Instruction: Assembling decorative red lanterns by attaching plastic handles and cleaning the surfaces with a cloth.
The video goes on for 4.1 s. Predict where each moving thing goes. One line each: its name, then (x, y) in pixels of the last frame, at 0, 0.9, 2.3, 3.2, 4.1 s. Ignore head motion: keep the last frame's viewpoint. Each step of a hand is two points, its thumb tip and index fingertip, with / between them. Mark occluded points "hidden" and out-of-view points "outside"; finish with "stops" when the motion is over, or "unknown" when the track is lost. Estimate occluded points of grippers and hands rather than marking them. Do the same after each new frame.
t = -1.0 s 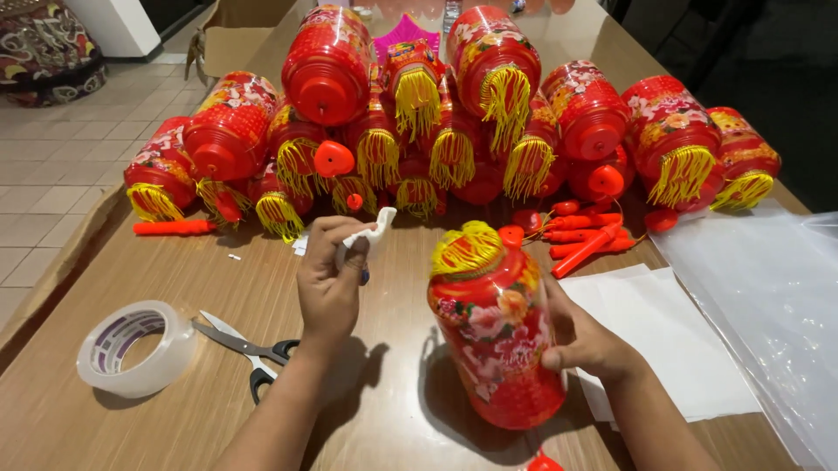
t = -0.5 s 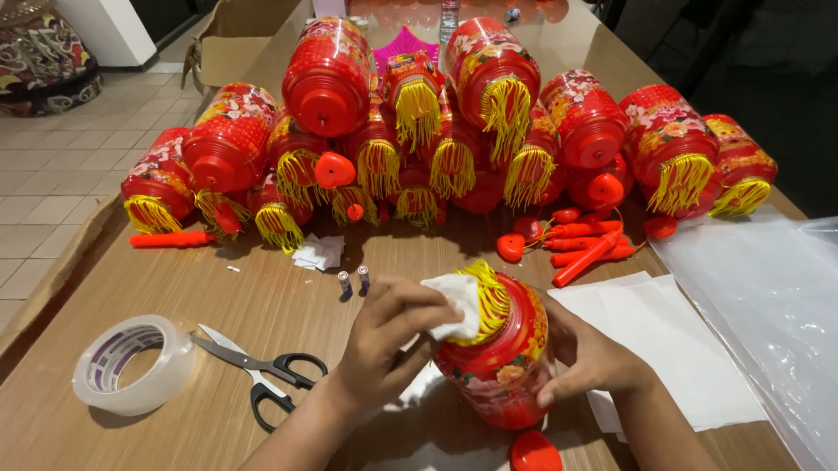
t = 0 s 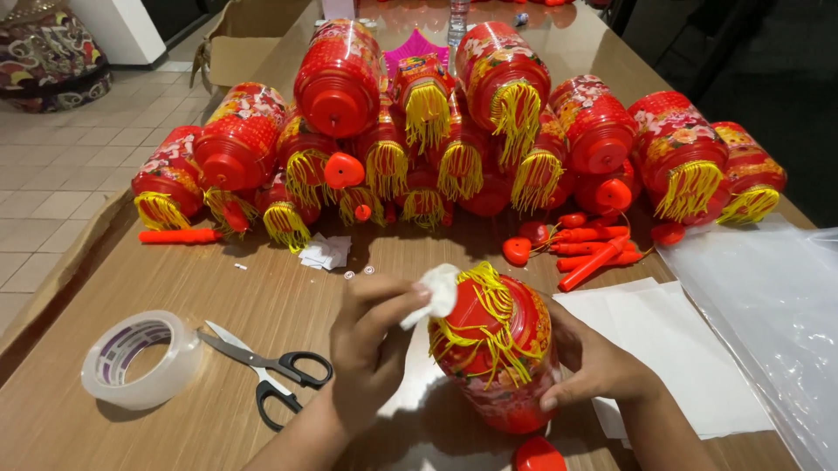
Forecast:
red floral lantern with yellow tassel and heart handle: (495, 351) (496, 364) (493, 374) (495, 367) (480, 301)
crumpled white wiping cloth: (436, 293) (464, 312) (474, 322) (477, 297) (490, 327)
left hand: (407, 312)/(425, 300) (467, 325)/(466, 316) (455, 335)/(467, 330) (454, 317)/(474, 302) (477, 337)/(486, 332)
right hand: (543, 403)/(505, 293) (540, 416)/(505, 300) (539, 423)/(504, 308) (538, 410)/(505, 296) (503, 268)/(504, 269)

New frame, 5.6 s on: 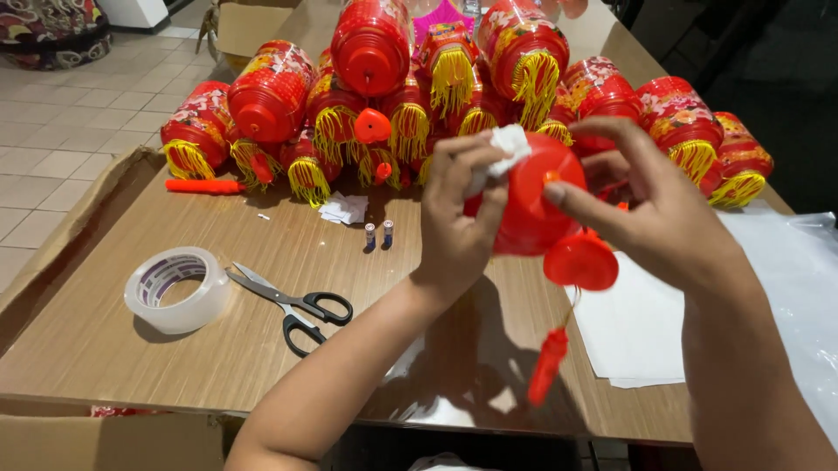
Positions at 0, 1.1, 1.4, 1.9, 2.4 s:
red floral lantern with yellow tassel and heart handle: (530, 196) (510, 227) (515, 224) (487, 256) (475, 258)
crumpled white wiping cloth: (504, 148) (488, 181) (499, 199) (520, 224) hidden
left hand: (502, 183)/(506, 161) (487, 202)/(494, 197) (496, 228)/(505, 213) (500, 229)/(514, 221) (469, 208)/(478, 208)
right hand: (551, 199)/(564, 142) (514, 255)/(544, 175) (512, 265)/(548, 173) (493, 297)/(518, 212) (480, 309)/(503, 214)

